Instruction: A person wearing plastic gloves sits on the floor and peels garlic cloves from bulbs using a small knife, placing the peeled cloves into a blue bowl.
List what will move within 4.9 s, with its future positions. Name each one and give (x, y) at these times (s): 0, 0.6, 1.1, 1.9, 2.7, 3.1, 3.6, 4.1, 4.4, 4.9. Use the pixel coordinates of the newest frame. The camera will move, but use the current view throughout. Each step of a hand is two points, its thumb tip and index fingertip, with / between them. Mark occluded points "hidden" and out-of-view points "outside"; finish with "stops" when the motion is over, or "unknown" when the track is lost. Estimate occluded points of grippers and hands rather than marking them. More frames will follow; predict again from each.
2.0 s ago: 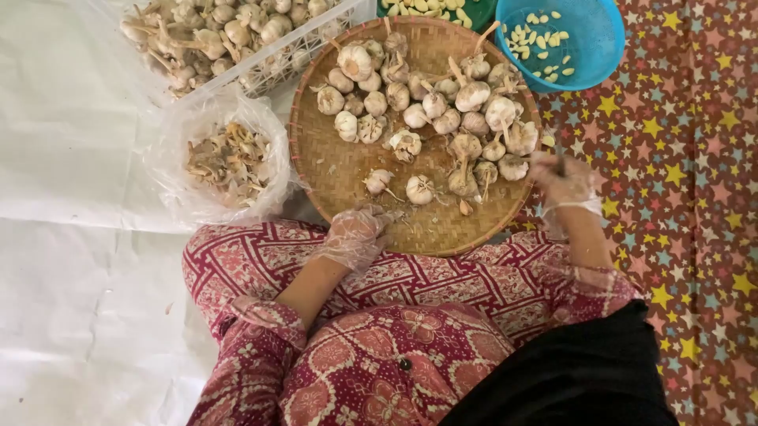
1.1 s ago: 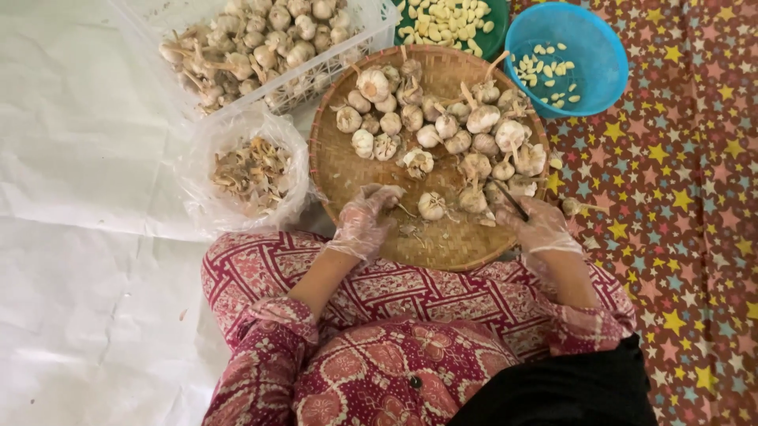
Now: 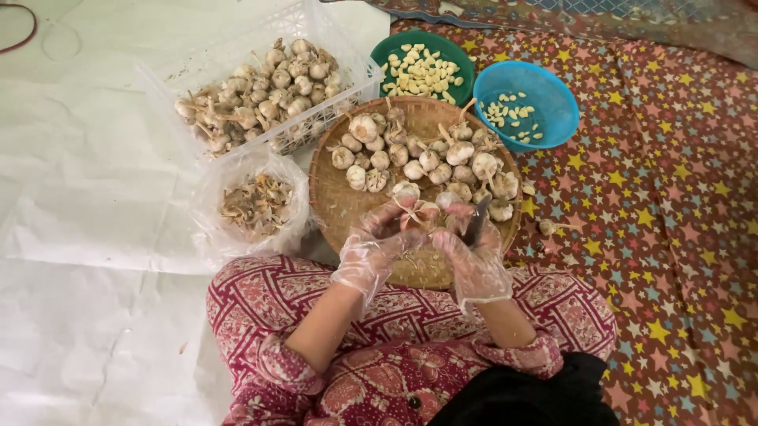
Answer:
small knife: (475, 226) (438, 239) (432, 246) hidden (443, 212) (300, 188) (387, 234) (402, 244) (395, 246) (410, 237)
small garlic bulb with pinkish cloves: (417, 214) (411, 225) (419, 229) (419, 234) (377, 237) (339, 242) (365, 233) (379, 244) (382, 251) (389, 248)
dry garlic stalk: (410, 213) (399, 225) (412, 218) (428, 217) (436, 207) (280, 174) (276, 199) stops
left hand: (423, 242)/(409, 198) (421, 234)/(415, 209) (428, 238)/(431, 217) (416, 238)/(422, 232) (367, 212)/(386, 218) (331, 226)/(347, 228) (357, 205)/(363, 228) (365, 191)/(348, 227) (321, 233)/(371, 231) (383, 207)/(383, 230)
right hand: (440, 232)/(447, 205) (398, 247)/(417, 245) (402, 242)/(421, 258) (412, 258)/(403, 238) (419, 215)/(427, 245) (292, 180)/(314, 201) (389, 234)/(376, 205) (395, 255)/(392, 216) (405, 263)/(400, 238) (431, 230)/(419, 217)

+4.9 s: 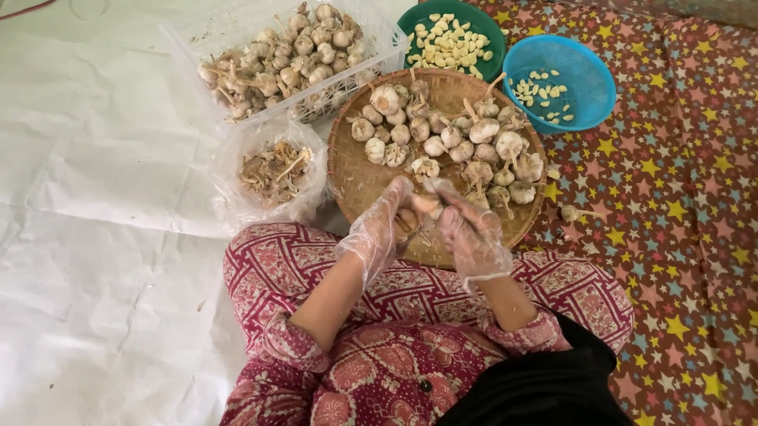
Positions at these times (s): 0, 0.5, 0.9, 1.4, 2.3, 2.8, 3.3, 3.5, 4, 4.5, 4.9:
small knife: (428, 210) (444, 201) (446, 215) (438, 218) (424, 223) (434, 220) (437, 219) (430, 231) (425, 222) (433, 223) (419, 221)
small garlic bulb with pinkish cloves: (405, 221) (403, 214) (398, 223) (388, 214) (383, 220) (387, 223) (386, 221) (381, 215) (387, 221) (388, 222) (391, 226)
large garlic clove: (425, 205) (432, 196) (428, 204) (424, 207) (405, 216) (411, 217) (410, 214) (407, 206) (409, 214) (415, 213) (417, 216)
left hand: (401, 178)/(400, 202) (433, 213)/(419, 183) (409, 207)/(413, 192) (413, 209)/(415, 199) (414, 226)/(409, 210) (416, 225)/(412, 205) (411, 224)/(409, 201) (409, 228)/(406, 207) (414, 228)/(414, 209) (413, 228)/(414, 208) (421, 225)/(427, 219)
right hand: (450, 205)/(439, 191) (453, 205)/(444, 195) (455, 211)/(438, 202) (449, 221)/(433, 188) (427, 233)/(424, 212) (442, 220)/(422, 217) (446, 218)/(425, 199) (440, 237)/(430, 197) (436, 224)/(425, 208) (438, 231)/(435, 197) (420, 232)/(420, 209)

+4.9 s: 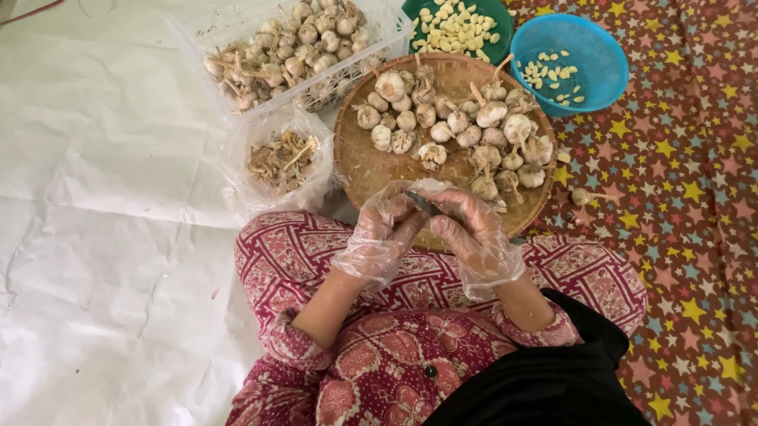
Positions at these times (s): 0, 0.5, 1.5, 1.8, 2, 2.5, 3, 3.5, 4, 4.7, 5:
small knife: (426, 207) (445, 199) (432, 202) (435, 208) (449, 200) (432, 214) (459, 203) (438, 212) (428, 210) (443, 203) (448, 202)
left hand: (428, 211)/(434, 204) (440, 212)/(430, 196) (413, 201)/(401, 188) (413, 209)/(406, 197) (422, 217)/(417, 203) (414, 209)/(415, 198) (425, 220)/(418, 196) (417, 214)/(412, 196) (417, 217)/(414, 197) (426, 223)/(419, 192) (428, 217)/(420, 196)
right hand: (428, 219)/(427, 194) (452, 202)/(444, 190) (441, 212)/(437, 185) (445, 214)/(438, 194) (454, 208)/(451, 185) (440, 222)/(435, 185) (461, 203)/(452, 188) (446, 217)/(439, 176) (436, 221)/(434, 199) (452, 206)/(445, 189) (455, 208)/(447, 190)

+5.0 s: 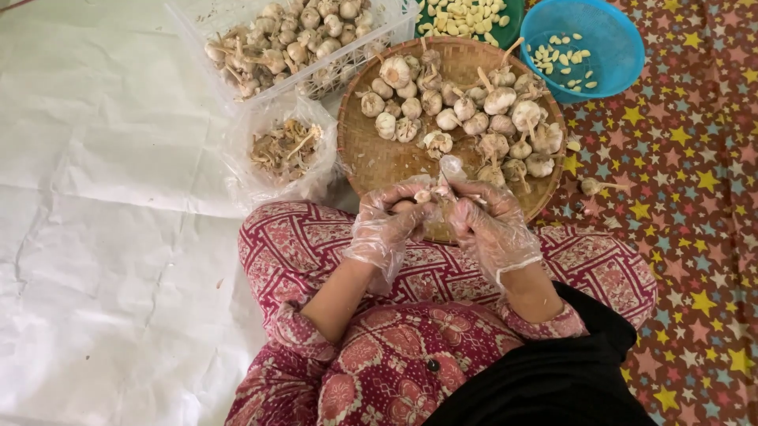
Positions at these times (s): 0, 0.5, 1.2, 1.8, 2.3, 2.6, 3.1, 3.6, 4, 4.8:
small knife: (452, 195) (467, 190) (334, 123) (388, 132) (460, 189) (512, 189) (514, 173) (545, 1) (516, 139) (584, 157)
small garlic bulb with pinkish cloves: (402, 207) (392, 211) (380, 216) hidden hidden hidden (417, 211) (421, 203) (423, 218) (409, 198)
large garlic clove: (423, 196) (414, 186) (394, 189) (382, 190) (446, 204) (493, 196) (488, 185) (503, 5) hidden hidden
left hand: (432, 210)/(424, 188) (418, 199)/(417, 175) (387, 206)/(385, 192) (389, 202)/(383, 195) (439, 220)/(435, 218) (427, 210)/(422, 198) (416, 197)/(417, 197) (448, 216)/(434, 221) (438, 230)/(421, 233) (427, 197)/(420, 196)
right hand: (460, 202)/(452, 183) (471, 193)/(463, 173) (337, 128)/(336, 123) (358, 133)/(360, 135) (444, 192)/(446, 203) (493, 185)/(492, 197) (495, 177)/(495, 181) outside/(518, 3) (497, 128)/(494, 126) (564, 165)/(561, 163)

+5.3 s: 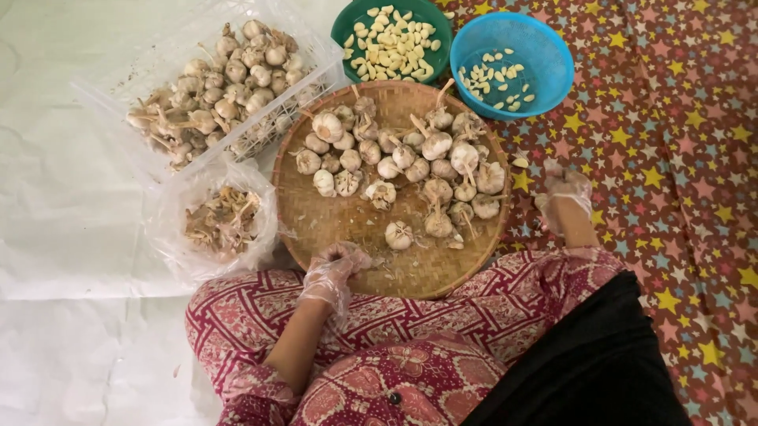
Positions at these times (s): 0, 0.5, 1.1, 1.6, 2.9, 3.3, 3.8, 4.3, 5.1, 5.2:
small knife: (523, 188) (533, 180) (542, 185) (552, 192) (359, 280) (376, 258) (653, 147) (525, 4) (288, 325) (374, 256)
small garlic bulb with pinkish cloves: (340, 257) (340, 248) (353, 256) (347, 254) (314, 273) (348, 281) (333, 261) (329, 253) (320, 242) (310, 240)
left hand: (362, 254)/(350, 264) (360, 246)/(353, 256) (366, 260)/(366, 254) (360, 255)/(365, 255) (330, 267)/(281, 244) (367, 289)/(353, 267) (346, 270)/(339, 259) (342, 265)/(336, 248) (333, 248)/(327, 239) (332, 246)/(327, 240)
right hand: (525, 170)/(535, 171) (527, 181)/(537, 180) (520, 172)/(531, 171) (531, 182)/(523, 196) (358, 274)/(348, 245) (364, 265)/(362, 226) (679, 154)/(667, 158) (510, 17)/outside (311, 328)/(278, 311) (367, 261)/(354, 245)

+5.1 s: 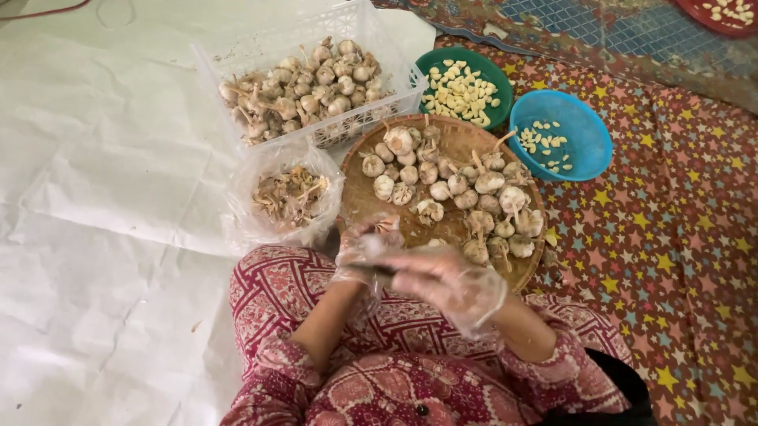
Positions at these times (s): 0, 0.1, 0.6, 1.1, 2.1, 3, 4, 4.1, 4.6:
small knife: (381, 271) (451, 239) (469, 238) (486, 236) (458, 243) (462, 232) (428, 257) (428, 258) (437, 252)
small garlic bulb with pinkish cloves: (386, 225) (388, 216) (426, 241) (430, 259) (425, 269) (410, 277) (403, 269) stops
left hand: (397, 233)/(392, 224) (407, 226)/(402, 220) (445, 258)/(424, 265) (448, 260)/(432, 254) (426, 252)/(433, 250) (432, 259)/(432, 240) (417, 248)/(414, 240) (418, 250)/(415, 241) (424, 252)/(419, 242)
right hand: (403, 278)/(375, 258) (447, 241)/(431, 228) (444, 253)/(439, 219) (465, 231)/(461, 252) (440, 244)/(429, 255) (454, 235)/(434, 230) (427, 267)/(429, 243) (426, 266)/(430, 244) (442, 263)/(432, 249)

